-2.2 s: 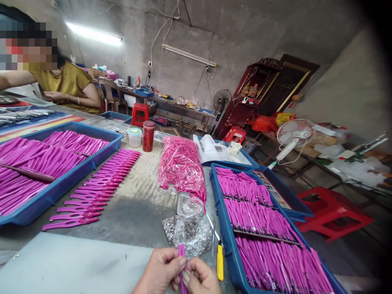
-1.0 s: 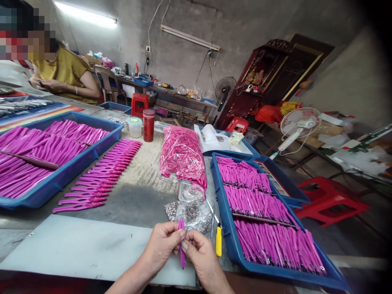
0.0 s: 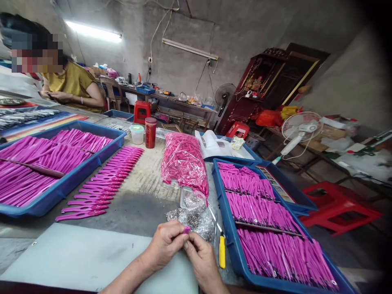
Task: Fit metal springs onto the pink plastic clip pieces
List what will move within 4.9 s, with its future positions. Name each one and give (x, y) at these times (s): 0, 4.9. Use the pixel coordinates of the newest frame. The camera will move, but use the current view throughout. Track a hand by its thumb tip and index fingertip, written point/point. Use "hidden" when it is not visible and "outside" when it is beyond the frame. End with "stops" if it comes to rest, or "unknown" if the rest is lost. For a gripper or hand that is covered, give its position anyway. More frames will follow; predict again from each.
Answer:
left hand: (188, 234)/(182, 249) (174, 241)/(178, 237)
right hand: (183, 239)/(181, 248) (195, 222)/(193, 223)

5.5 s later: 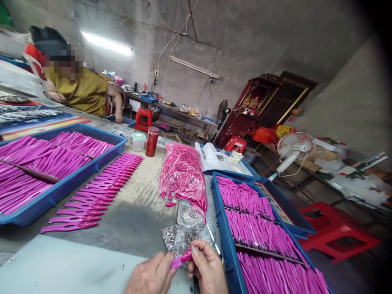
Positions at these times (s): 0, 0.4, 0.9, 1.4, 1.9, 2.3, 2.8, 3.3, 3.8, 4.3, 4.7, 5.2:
pink plastic hair clip: (180, 260) (180, 262) (178, 268) (180, 273) (181, 276) (182, 276) (181, 276) (178, 269) stops
left hand: (171, 267)/(174, 262) (169, 269)/(173, 264) (170, 273)/(173, 271) (173, 277)/(174, 279) (171, 278)/(174, 278) (173, 279)/(176, 273) (173, 279)/(176, 277) (170, 272)/(173, 273) stops
right hand: (194, 246)/(191, 247) (193, 249)/(190, 251) (187, 260)/(183, 261) (183, 277)/(178, 273) (181, 282)/(176, 280) (183, 279)/(177, 276) (183, 280)/(177, 277) (195, 260)/(190, 251) (196, 242)/(190, 250) (195, 241)/(189, 248) (196, 242)/(194, 252) (198, 268)/(196, 279)

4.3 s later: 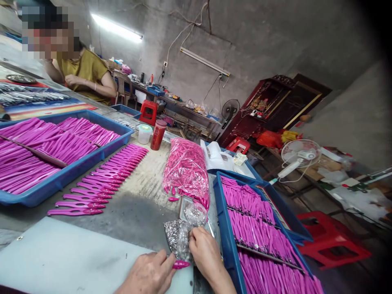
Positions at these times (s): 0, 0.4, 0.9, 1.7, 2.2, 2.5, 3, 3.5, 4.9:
left hand: (171, 264)/(172, 267) (172, 262)/(174, 267) (172, 263)/(173, 268) (171, 265)/(173, 268) (168, 269)/(171, 274) (166, 270)/(171, 275) (166, 272)/(170, 276) (169, 266)/(171, 273) (170, 267)/(171, 274)
right hand: (196, 236)/(190, 242) (198, 238)/(196, 248) (199, 263)/(196, 273) (195, 276)/(189, 285) (189, 269)/(187, 284) (187, 267)/(185, 281) (185, 265)/(184, 277) (196, 238)/(191, 245) (197, 241)/(191, 245)

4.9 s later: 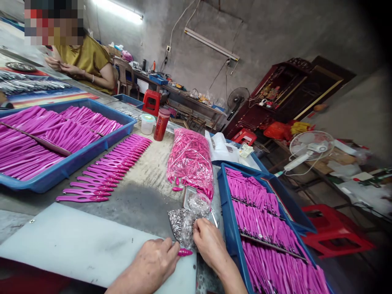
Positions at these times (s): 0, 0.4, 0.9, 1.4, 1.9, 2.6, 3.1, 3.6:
right hand: (200, 228)/(194, 232) (199, 227)/(196, 234) (192, 253)/(189, 265) (191, 252)/(187, 263) (189, 252)/(185, 262) (190, 254)/(184, 264) (189, 252)/(184, 264) (187, 248)/(189, 258)

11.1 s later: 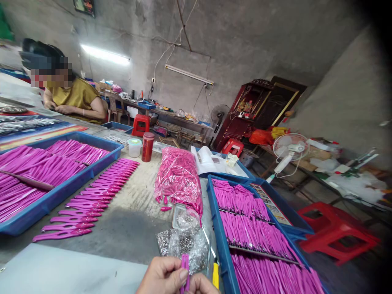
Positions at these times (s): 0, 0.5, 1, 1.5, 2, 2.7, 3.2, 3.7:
pink plastic hair clip: (185, 273) (184, 275) (181, 281) (179, 283) (177, 256) (177, 251) (174, 255) (171, 275)
left hand: (189, 270)/(183, 288) (189, 271)/(180, 286) (191, 267)/(180, 283) (189, 265)/(181, 281) (182, 248)/(174, 265) (178, 256)/(173, 272) (180, 247)/(170, 263) (179, 264)/(166, 272)

